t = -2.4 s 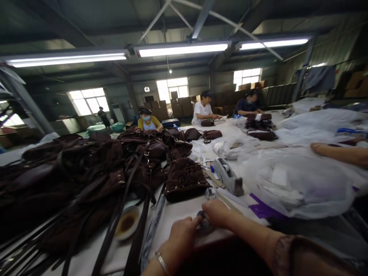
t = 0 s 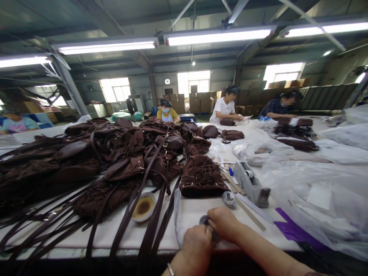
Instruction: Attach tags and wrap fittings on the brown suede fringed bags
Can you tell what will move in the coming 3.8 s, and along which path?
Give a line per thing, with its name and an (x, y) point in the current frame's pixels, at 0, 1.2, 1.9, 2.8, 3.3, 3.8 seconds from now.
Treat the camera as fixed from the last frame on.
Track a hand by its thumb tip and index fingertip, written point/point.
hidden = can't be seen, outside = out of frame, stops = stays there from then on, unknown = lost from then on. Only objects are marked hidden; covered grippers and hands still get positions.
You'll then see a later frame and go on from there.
coiled strap in clear plastic: (208, 228) (207, 229) (205, 225) (203, 221) (203, 223) (194, 204)
cardboard strip with white side: (256, 210) (256, 210) (256, 210) (244, 201) stops
tan cardboard strip: (251, 215) (251, 215) (251, 215) (244, 205) stops
left hand: (209, 240)/(209, 237) (207, 241)/(205, 236) (198, 232)/(203, 230) (196, 232)/(203, 225) (194, 231)/(203, 227) (193, 210)/(197, 208)
right hand: (211, 221)/(211, 221) (209, 222)/(210, 223) (222, 217)/(218, 218) (250, 211)/(250, 210) (250, 212)/(249, 211) (244, 205)/(249, 212)

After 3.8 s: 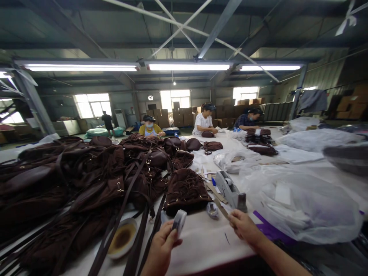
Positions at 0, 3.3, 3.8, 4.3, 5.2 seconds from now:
coiled strap in clear plastic: (179, 223) (182, 236) (187, 254) (196, 259) (199, 267)
cardboard strip with white side: (224, 212) (189, 244) (186, 241) (190, 247) (195, 261)
tan cardboard strip: (225, 215) (234, 226) stops
left hand: (178, 230)/(183, 227) (185, 239)/(186, 251) (193, 259)/(199, 257) (194, 263)/outside (198, 268)/outside
right hand: (226, 214)/(232, 221) (203, 257)/(192, 246) (193, 248)/(193, 259) (193, 247)/(186, 237) (197, 256)/(201, 268)

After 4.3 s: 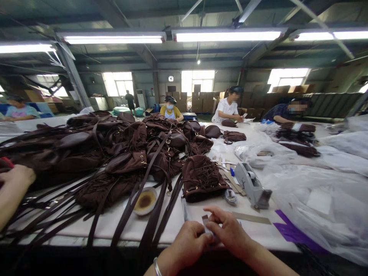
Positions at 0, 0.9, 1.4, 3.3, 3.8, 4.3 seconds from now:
coiled strap in clear plastic: (211, 235) (215, 242) (219, 244) hidden hidden (212, 216)
cardboard strip with white side: (208, 224) (213, 236) (216, 241) hidden hidden hidden
piece of clear tape: hidden hidden hidden hidden (268, 192) (268, 199)
left hand: (209, 237)/(207, 247) (212, 243)/(207, 253) (219, 247)/(215, 250) unknown
right hand: (209, 224)/(202, 214) (214, 233)/(217, 243) (217, 234)/(217, 242) (260, 177)/(262, 183) (271, 191)/(269, 195) (269, 201)/(268, 206)

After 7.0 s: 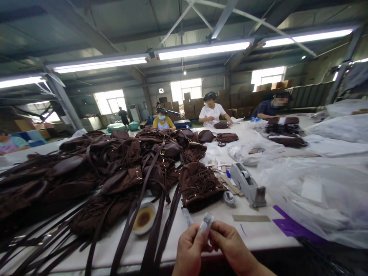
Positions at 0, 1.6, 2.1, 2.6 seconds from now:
coiled strap in clear plastic: (205, 228) (189, 218) hidden hidden
left hand: (206, 230)/(211, 232) (189, 180)/(189, 181) (193, 188)/(197, 173) (195, 187)/(198, 185)

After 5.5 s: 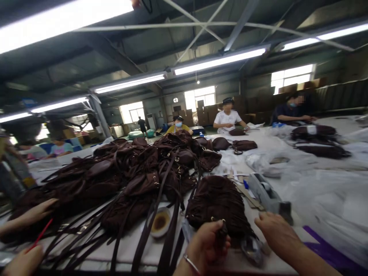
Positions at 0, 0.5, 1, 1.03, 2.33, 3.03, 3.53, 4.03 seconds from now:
right hand: (268, 232)/(260, 237) (226, 235)/(231, 247) (228, 237)/(231, 244) (228, 237)/(230, 244) (242, 233)/(227, 214) (239, 248)/(221, 229) (221, 230)/(214, 219) (222, 237)/(216, 226)

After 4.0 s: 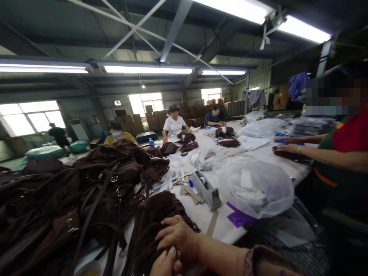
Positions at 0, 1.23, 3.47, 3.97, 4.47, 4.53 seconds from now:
brown suede fringed bag: (158, 228) (154, 235) hidden hidden hidden (158, 237)
white tissue paper sheet: hidden hidden hidden hidden (227, 255) (213, 259)
left hand: (181, 241)/(177, 254) (170, 258)/(179, 262) unknown
right hand: (164, 262)/(158, 251) (178, 255)/(162, 240) unknown

